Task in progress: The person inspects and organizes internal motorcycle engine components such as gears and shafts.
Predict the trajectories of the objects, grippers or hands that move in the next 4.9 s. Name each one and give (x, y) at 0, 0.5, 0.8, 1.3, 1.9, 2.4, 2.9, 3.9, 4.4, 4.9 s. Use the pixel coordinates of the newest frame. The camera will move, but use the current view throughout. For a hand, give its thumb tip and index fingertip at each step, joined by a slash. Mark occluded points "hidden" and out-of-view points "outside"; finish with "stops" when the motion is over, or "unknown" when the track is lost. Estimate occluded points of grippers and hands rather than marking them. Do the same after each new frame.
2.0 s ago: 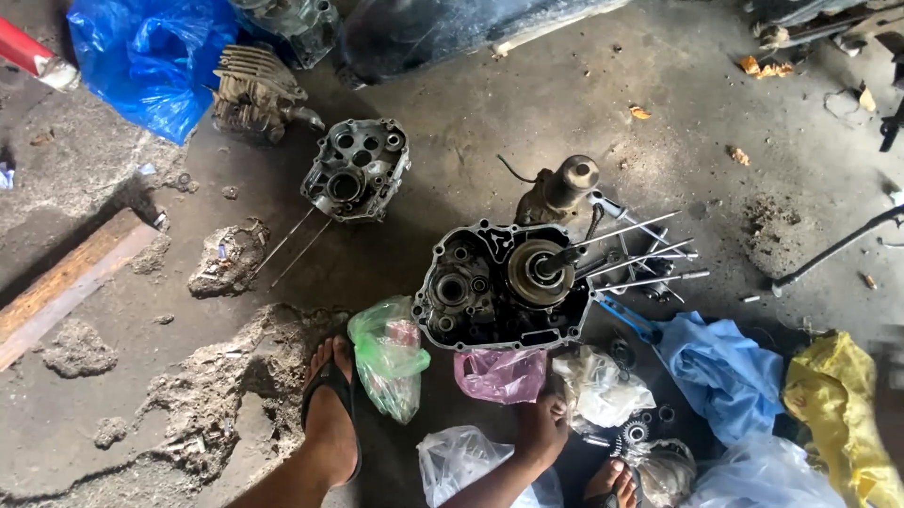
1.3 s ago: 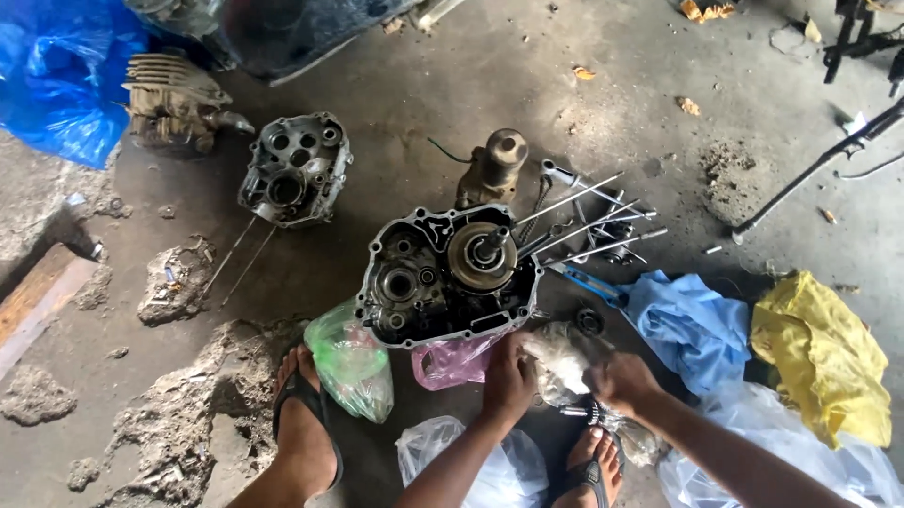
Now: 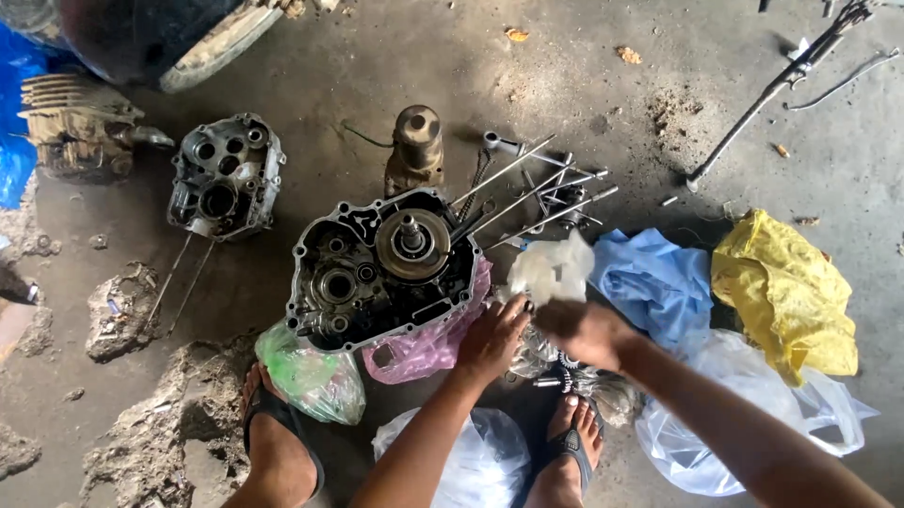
small oily clear plastic bag: (533, 353) (533, 353) (533, 353) (534, 340) (557, 330) (581, 335) (567, 345) (564, 370) (576, 358) (568, 348)
metal shift drum with forks: hidden hidden hidden hidden hidden hidden hidden (572, 363) (558, 349) (531, 344)
left hand: (514, 336)/(525, 313) (537, 338)/(541, 323) (532, 343)/(537, 327) (509, 340)/(510, 321) (520, 334)/(519, 321) (575, 349)/(558, 316) (535, 331)/(547, 334) (541, 334)/(539, 325) (568, 357)/(578, 327) (514, 331)/(507, 319)
right hand: (556, 334)/(542, 324) (582, 325)/(577, 298) (572, 321)/(564, 312) (543, 359)/(546, 320) (589, 324)/(573, 300) (601, 317)/(582, 309) (605, 307)/(579, 316) (584, 324)/(563, 337) (580, 331)/(565, 326) (601, 331)/(596, 344)

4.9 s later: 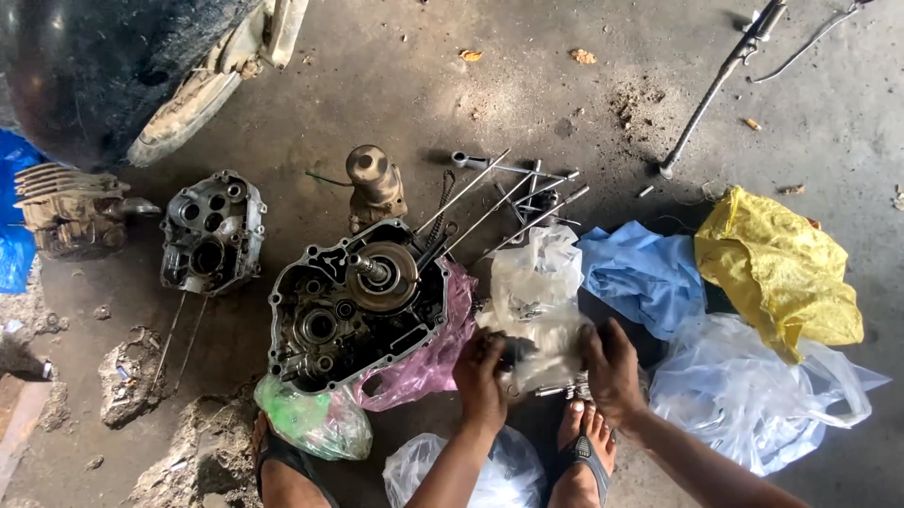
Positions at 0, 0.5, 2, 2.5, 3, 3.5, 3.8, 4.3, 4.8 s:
small oily clear plastic bag: (548, 353) (510, 436) hidden hidden hidden hidden hidden hidden hidden
metal shift drum with forks: (517, 351) (511, 340) outside outside outside outside outside outside outside
left hand: (498, 341)/(491, 329) (486, 325)/(485, 312) outside outside outside outside unknown
right hand: (585, 330)/(584, 343) (518, 469)/(514, 440) outside outside outside outside outside outside outside

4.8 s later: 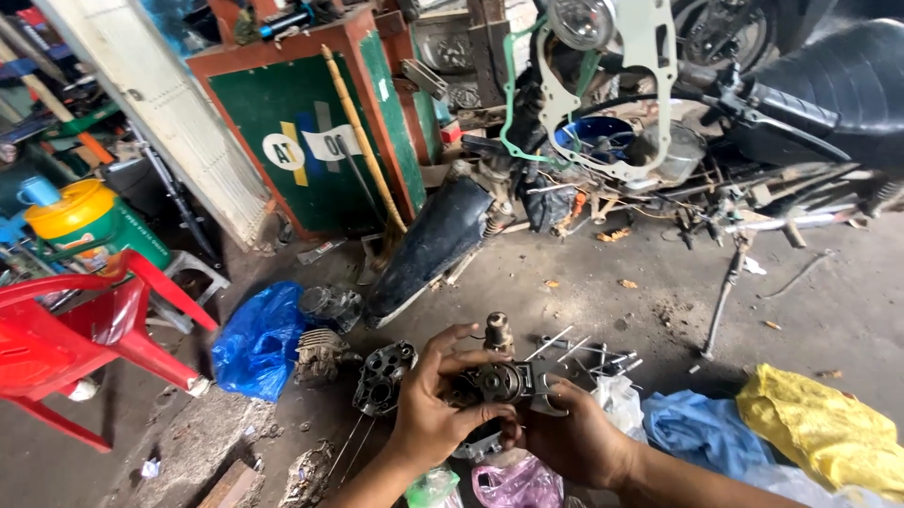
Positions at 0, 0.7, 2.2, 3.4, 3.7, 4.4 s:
metal shift drum with forks: (508, 382) (493, 360) (506, 363) (505, 363) (504, 361) (512, 367)
left hand: (509, 410)/(474, 325) (481, 370)/(480, 330) (495, 370)/(483, 344) (507, 390)/(487, 323) stops
right hand: (540, 384)/(507, 386) (526, 381)/(515, 365) (515, 402)/(539, 356) (536, 390)/(533, 378) (540, 388)/(536, 377) (554, 365)/(543, 393)

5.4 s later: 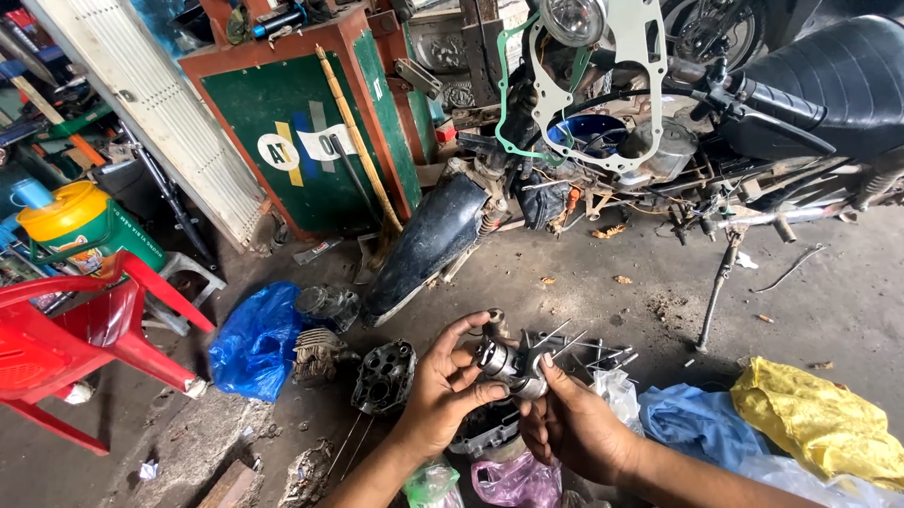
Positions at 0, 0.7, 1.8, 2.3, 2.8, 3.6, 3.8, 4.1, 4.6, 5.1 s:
left hand: (506, 389)/(490, 316) (506, 396)/(492, 316) (508, 394)/(492, 316) (507, 393)/(494, 316) (507, 400)/(494, 317) (507, 400)/(493, 316) (510, 403)/(498, 319) (512, 406)/(502, 322) (509, 394)/(497, 322) (496, 382)/(500, 341)
right hand: (551, 354)/(528, 412) (548, 361)/(541, 418) (552, 359)/(528, 409) (550, 360)/(530, 420) (551, 365)/(539, 422) (552, 366)/(539, 422) (550, 371)/(548, 426) (548, 382)/(549, 431) (548, 367)/(539, 424) (545, 367)/(517, 406)

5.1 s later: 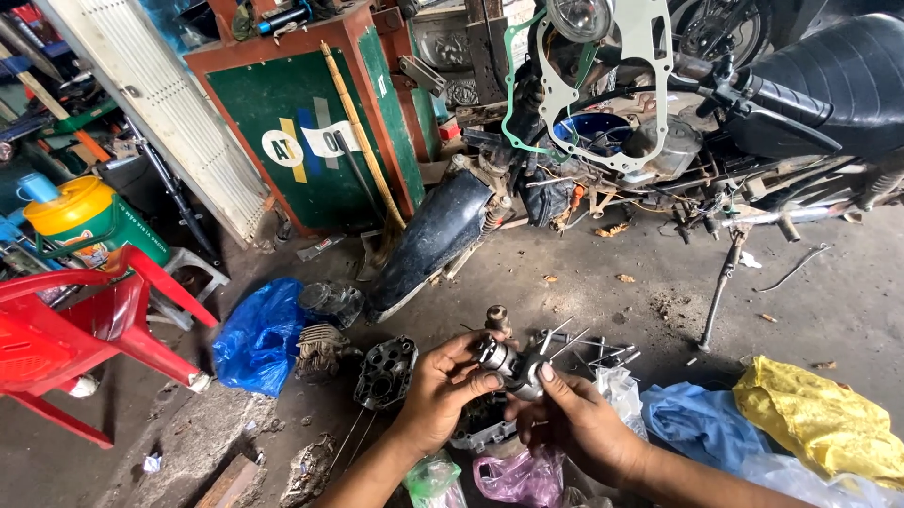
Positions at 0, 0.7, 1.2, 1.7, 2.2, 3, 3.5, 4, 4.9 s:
left hand: (498, 379)/(503, 337) (509, 386)/(502, 341) (521, 392)/(506, 348) (525, 401)/(504, 354) (479, 344)/(486, 345) (478, 344)/(491, 349) (485, 353)/(508, 360) (483, 350)/(510, 355) (488, 358)/(519, 359)
right hand: (547, 364)/(518, 403) (533, 401)/(528, 355) (541, 398)/(527, 351) (547, 392)/(529, 350) (519, 399)/(523, 351) (512, 400)/(531, 358) (512, 393)/(537, 350) (517, 392)/(535, 349) (516, 402)/(533, 353)

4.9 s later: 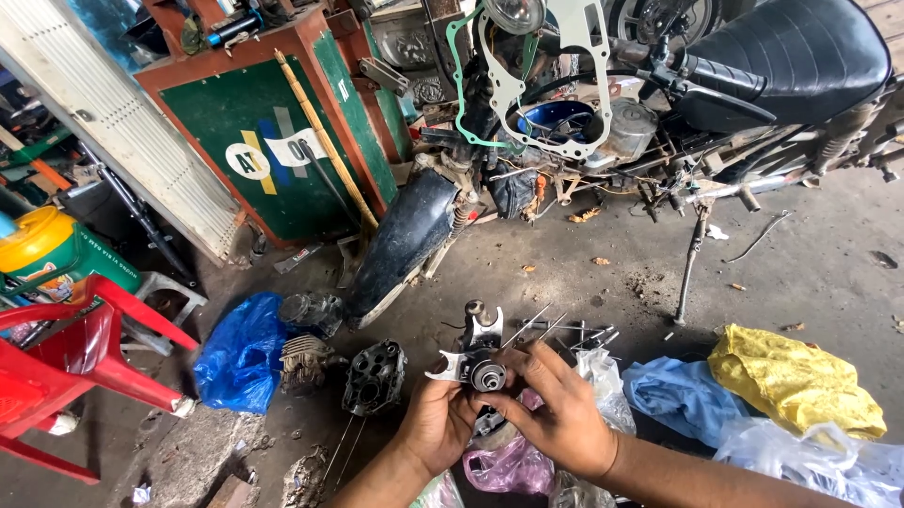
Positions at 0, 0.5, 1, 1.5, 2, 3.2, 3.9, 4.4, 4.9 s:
metal shift drum with forks: (480, 367) (484, 363) (503, 353) (493, 346) (493, 394) (563, 456) hidden hidden hidden
crumpled stained plastic bag: hidden hidden hidden (679, 496) (679, 496) (658, 469) (659, 490) outside (615, 469)
transmission gear shaft: hidden hidden hidden (658, 451) hidden (660, 429) (660, 447) (669, 412) (655, 403)
left hand: (461, 360)/(492, 358) (452, 349)/(465, 345) (488, 357)/(481, 338) (476, 335)/(497, 330) (511, 377)/(509, 387) (587, 469)/(582, 468) (661, 475)/(654, 465) (633, 501)/(622, 491) (588, 385)/(594, 372)
right hand: (487, 403)/(500, 352) (491, 394)/(498, 347) (516, 386)/(532, 365) (564, 399)/(557, 381) (627, 494)/(619, 479) (656, 421)/(659, 414) (684, 434)/(687, 436) (709, 429)/(693, 427) (692, 380)/(681, 392)

